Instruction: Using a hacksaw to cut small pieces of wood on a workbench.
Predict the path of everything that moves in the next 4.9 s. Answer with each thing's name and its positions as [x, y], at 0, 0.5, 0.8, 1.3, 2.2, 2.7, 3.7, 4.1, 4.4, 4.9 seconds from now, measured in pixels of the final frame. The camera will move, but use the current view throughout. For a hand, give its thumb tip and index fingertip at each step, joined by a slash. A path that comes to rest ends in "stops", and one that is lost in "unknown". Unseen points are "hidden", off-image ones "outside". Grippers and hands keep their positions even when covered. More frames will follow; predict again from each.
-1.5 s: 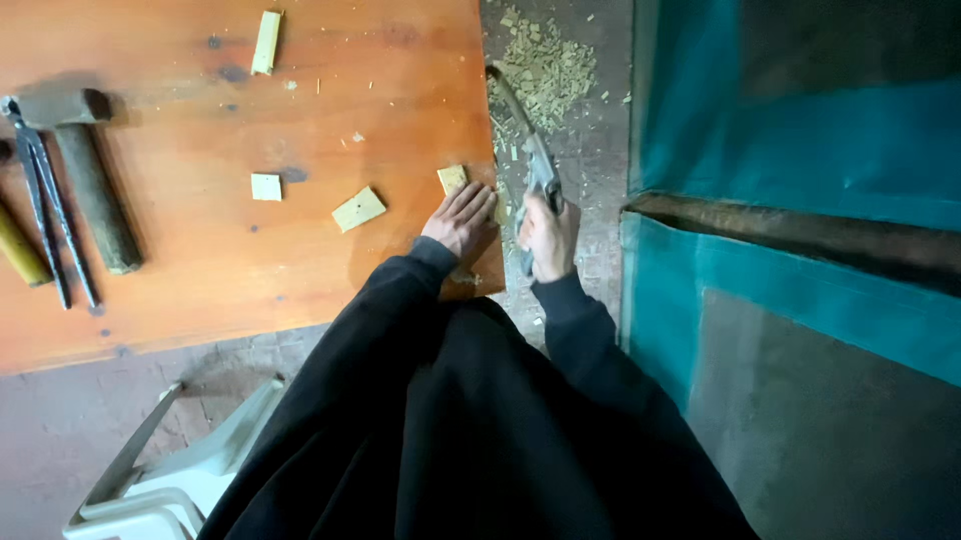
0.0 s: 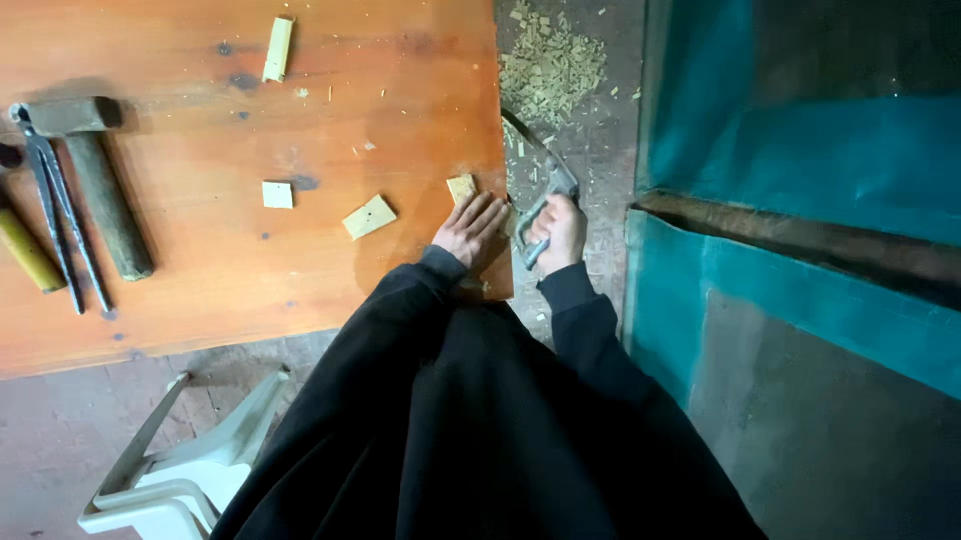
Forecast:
hacksaw with gray handle: [547, 172] [544, 181] [546, 184] [562, 196] [579, 244] [565, 247] [565, 289] [532, 288] [545, 295] [605, 325]
small square wood piece: [278, 193] [278, 193] [278, 193] [278, 193] [278, 193] [278, 193] [278, 193] [278, 193] [320, 195] [473, 225]
narrow wood piece with hole: hidden hidden hidden [506, 218] [434, 181] [394, 160] [387, 156] stops
left hand: [503, 232]/[504, 210] [509, 234]/[510, 211] [506, 240]/[507, 216] [509, 232]/[508, 207] [446, 211]/[451, 189] [384, 171]/[383, 149] [268, 112]/[267, 106] [277, 218]/[256, 175] [322, 211]/[316, 187] [464, 217]/[468, 212]
right hand: [546, 196]/[557, 218] [557, 188]/[570, 207] [551, 193]/[561, 212] [564, 238]/[572, 273] [575, 303]/[584, 335] [573, 326]/[575, 354] [561, 378]/[551, 438] [537, 375]/[532, 438] [547, 383]/[543, 442] [599, 396]/[600, 455]

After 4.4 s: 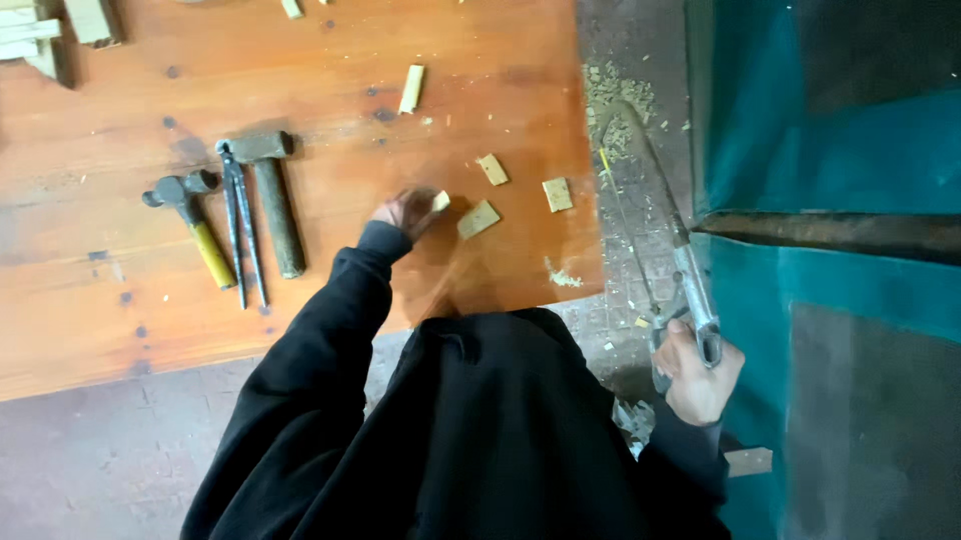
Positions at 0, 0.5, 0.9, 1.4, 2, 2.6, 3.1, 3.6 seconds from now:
hacksaw with gray handle: [668, 240] [725, 265] [727, 259] [735, 260] [731, 261] [715, 248] [707, 246] [695, 244]
small square wood piece: [438, 201] [560, 229] [566, 231] [562, 230] [574, 232] [585, 225] [600, 224] [598, 225]
left hand: [440, 214]/[435, 195] [553, 222]/[555, 219] [551, 221]/[547, 218] [559, 246]/[560, 218] [573, 240]/[565, 218] [583, 237]/[582, 214] [588, 232]/[593, 223] [589, 234]/[593, 225]
right hand: [677, 320]/[679, 374] [726, 332]/[735, 386] [735, 318]/[750, 371] [744, 315]/[762, 358] [738, 315]/[756, 362] [717, 301]/[730, 339] [706, 300]/[724, 338] [696, 298]/[704, 330]

